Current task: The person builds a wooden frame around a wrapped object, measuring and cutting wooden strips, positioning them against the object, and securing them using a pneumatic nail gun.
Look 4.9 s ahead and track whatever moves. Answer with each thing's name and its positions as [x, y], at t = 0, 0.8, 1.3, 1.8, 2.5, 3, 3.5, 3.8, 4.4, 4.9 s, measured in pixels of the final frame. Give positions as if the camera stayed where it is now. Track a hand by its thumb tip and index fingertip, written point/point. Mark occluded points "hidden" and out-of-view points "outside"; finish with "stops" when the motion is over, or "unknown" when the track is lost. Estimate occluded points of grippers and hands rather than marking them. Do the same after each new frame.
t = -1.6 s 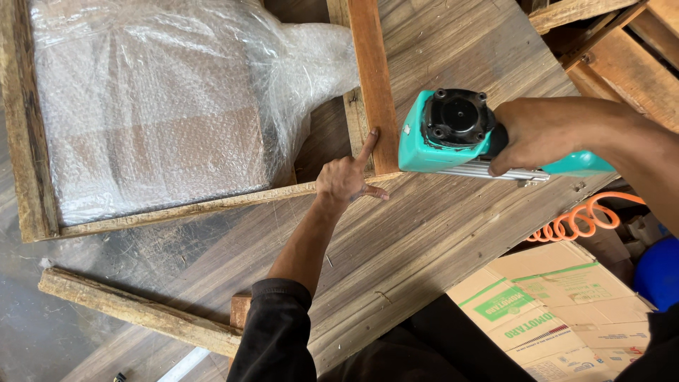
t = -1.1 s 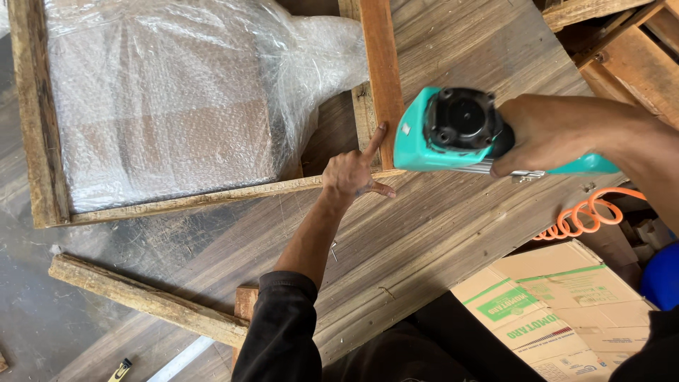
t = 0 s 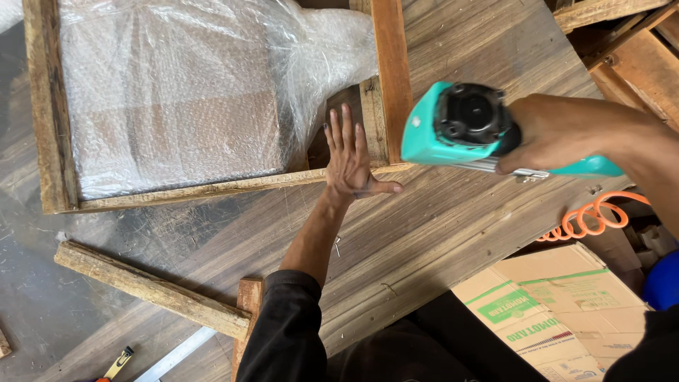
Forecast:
teal pneumatic nail gun: [486, 134] [504, 134] [523, 144] [496, 179] [490, 182] stops
wooden crate frame with bubble-wrapped package: [217, 80] [224, 82] [233, 81] [240, 73] [255, 92] [263, 113] [264, 138] stops
pale rough wooden strip: [152, 289] [152, 289] [152, 289] [152, 289] [152, 289] [152, 289] [136, 294] [125, 312] outside [90, 244]
reddish-brown speckled wooden strip: [245, 329] [245, 329] [245, 329] [245, 329] [245, 329] [245, 329] [245, 329] outside [81, 349] [214, 168]
left hand: [401, 193]/[357, 124] [409, 189]/[371, 116] [412, 175]/[368, 115] [413, 162]/[374, 150] [326, 170]/[298, 183] [358, 208]/[325, 204] [236, 301]/[201, 325] [221, 327]/[200, 336] [179, 351]/[136, 372] [230, 282]/[192, 279]
right hand: [500, 173]/[514, 157] [517, 173]/[535, 156] [536, 179]/[535, 160] [480, 212]/[486, 176] [371, 175]/[359, 139] [388, 179]/[389, 158] [277, 312]/[265, 292] [269, 321]/[228, 310] [229, 342]/[239, 301] [253, 253]/[268, 211]

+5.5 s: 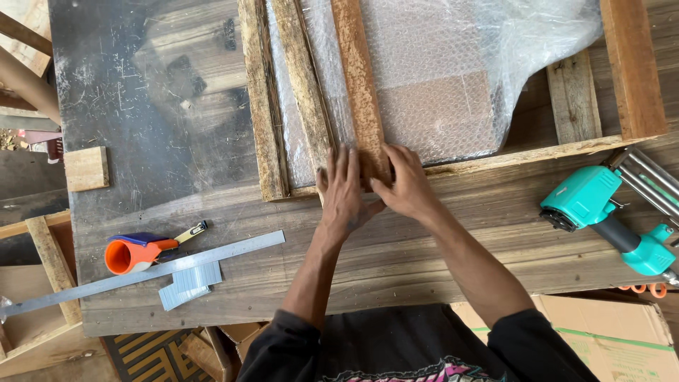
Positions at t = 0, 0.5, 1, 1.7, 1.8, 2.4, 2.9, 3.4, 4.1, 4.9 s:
pale rough wooden strip: [302, 80] [302, 80] [302, 80] [302, 80] [302, 80] [302, 80] [302, 80] [303, 92] [432, 103] [578, 53]
reddish-brown speckled wooden strip: [355, 74] [373, 83] [376, 86] [381, 91] [381, 92] [380, 88] [378, 82] [375, 77] stops
left hand: [383, 202]/[353, 149] [383, 188]/[374, 137] [380, 188]/[375, 137] [378, 191]/[377, 138] [378, 189]/[376, 138] [379, 187]/[376, 138] [383, 188]/[375, 138] [369, 190]/[328, 144] [453, 235]/[420, 180] [502, 176]/[486, 124]
right hand: [373, 182]/[381, 147] [404, 182]/[393, 150] [399, 183]/[394, 153] [403, 185]/[397, 156] [402, 185]/[396, 156] [399, 183]/[397, 154] [399, 183]/[396, 155] [393, 189]/[399, 147] [434, 187]/[439, 156] [521, 151]/[518, 113]

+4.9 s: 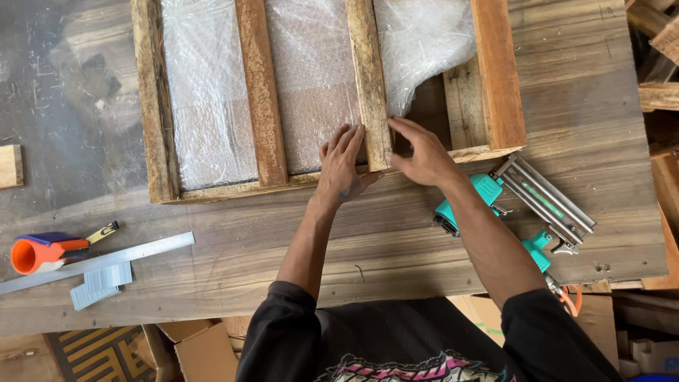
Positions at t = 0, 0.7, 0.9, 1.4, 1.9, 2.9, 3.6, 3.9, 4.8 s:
pale rough wooden strip: [367, 66] [366, 63] [366, 62] [366, 62] [369, 64] [362, 77] [405, 105] [382, 91] [373, 61]
left hand: [382, 180]/[364, 129] [376, 178]/[361, 129] [376, 179]/[361, 129] [376, 177]/[361, 130] [376, 178]/[362, 127] [342, 182]/[325, 140] [427, 210]/[397, 152] [396, 161]/[357, 121] [375, 179]/[365, 132]
right hand: [388, 156]/[387, 118] [389, 171]/[383, 130] [386, 171]/[382, 130] [386, 171]/[382, 131] [388, 172]/[385, 132] [395, 143]/[415, 88] [389, 159]/[418, 105] [393, 144]/[399, 104] [394, 171]/[389, 116]

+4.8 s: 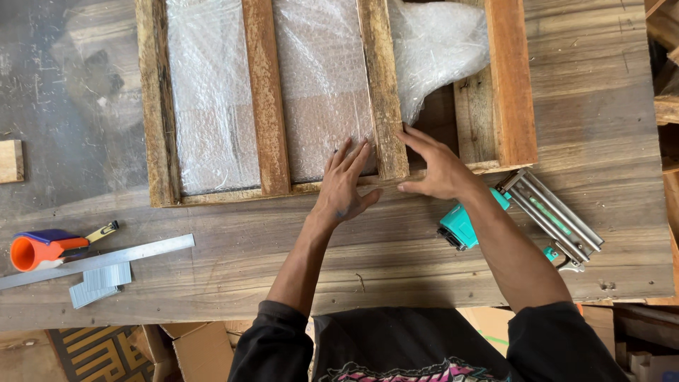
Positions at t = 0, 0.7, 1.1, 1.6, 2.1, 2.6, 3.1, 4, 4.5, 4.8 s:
teal pneumatic nail gun: [516, 223] [516, 223] [516, 223] [516, 223] [516, 223] [516, 223] [509, 238] [548, 247] [471, 175] [464, 174]
left hand: [379, 194]/[370, 145] [377, 190]/[372, 154] [378, 190]/[373, 154] [375, 190]/[372, 153] [375, 188]/[371, 152] [378, 194]/[372, 153] [456, 246]/[454, 211] [459, 181]/[464, 159] [367, 160]/[385, 154] [360, 164]/[384, 156]
right hand: [399, 187]/[395, 130] [395, 185]/[390, 139] [396, 185]/[390, 139] [391, 187]/[389, 141] [390, 186]/[389, 141] [390, 187]/[397, 151] [465, 267]/[510, 232] [552, 283]/[561, 264] [478, 218]/[492, 211] [468, 212]/[484, 206]

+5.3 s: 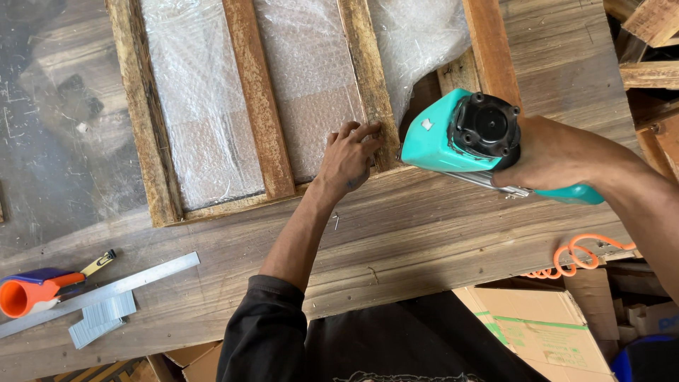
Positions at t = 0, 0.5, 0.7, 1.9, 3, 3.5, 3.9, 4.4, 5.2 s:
teal pneumatic nail gun: [490, 142] [491, 150] [491, 149] [488, 222] [374, 187] [375, 178] [414, 194] [424, 220] [411, 243]
wooden crate frame with bubble-wrapped package: [312, 85] [312, 85] [312, 85] [312, 85] [312, 85] [312, 85] [312, 85] [331, 83] [348, 92]
pale rough wooden strip: [366, 66] [367, 66] [367, 64] [382, 65] [389, 64] [389, 64] [389, 64] [389, 64] [405, 60]
reddish-brown speckled wooden strip: [258, 93] [258, 93] [258, 93] [258, 93] [276, 99] [274, 97] [277, 97] [282, 95] [299, 104]
left hand: [364, 157]/[385, 143] [365, 154]/[383, 143] [368, 153]/[383, 144] [423, 161]/[405, 124] [315, 197]/[303, 163] [320, 219]/[304, 163] [315, 197]/[304, 164] [330, 200]/[309, 197] [281, 198]/[254, 199]
right hand: [498, 184]/[503, 173] [498, 191]/[507, 173] [497, 193]/[502, 173] [488, 244]/[492, 226] [377, 221]/[377, 194] [378, 214]/[383, 191] [420, 226]/[428, 209] [423, 245]/[428, 227] [374, 208]/[404, 177]

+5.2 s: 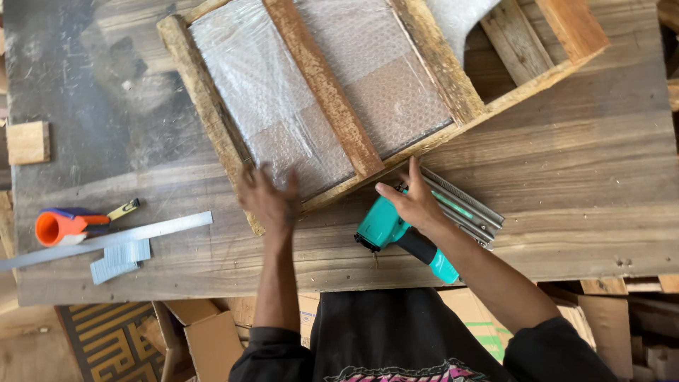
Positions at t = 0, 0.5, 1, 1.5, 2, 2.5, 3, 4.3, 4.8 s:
wooden crate frame with bubble-wrapped package: [366, 64] [352, 50] [372, 52] [363, 44] [357, 36] [305, 47] [238, 72] [260, 37] [298, 51]
pale rough wooden strip: [431, 45] [453, 21] [465, 16] [479, 12] [473, 5] [433, 15] hidden [176, 30] [235, 63]
reddish-brown speckled wooden strip: [321, 80] [334, 60] [367, 56] [358, 53] [348, 45] [299, 61] [247, 81] [281, 42] [339, 43]
left hand: [292, 167]/[267, 164] [285, 152]/[256, 153] [279, 144]/[276, 149] [271, 130]/[251, 135] [272, 124]/[252, 126] [257, 165]/[245, 166] [259, 195]/[252, 205] [275, 141]/[245, 116] [363, 145]/[344, 137]
right hand: [378, 183]/[414, 161] [379, 148]/[417, 102] [351, 197]/[395, 143] [336, 215]/[379, 148] [335, 214]/[357, 164] [341, 231]/[347, 197] [370, 203]/[360, 160] [343, 168]/[348, 141] [429, 136]/[434, 101]

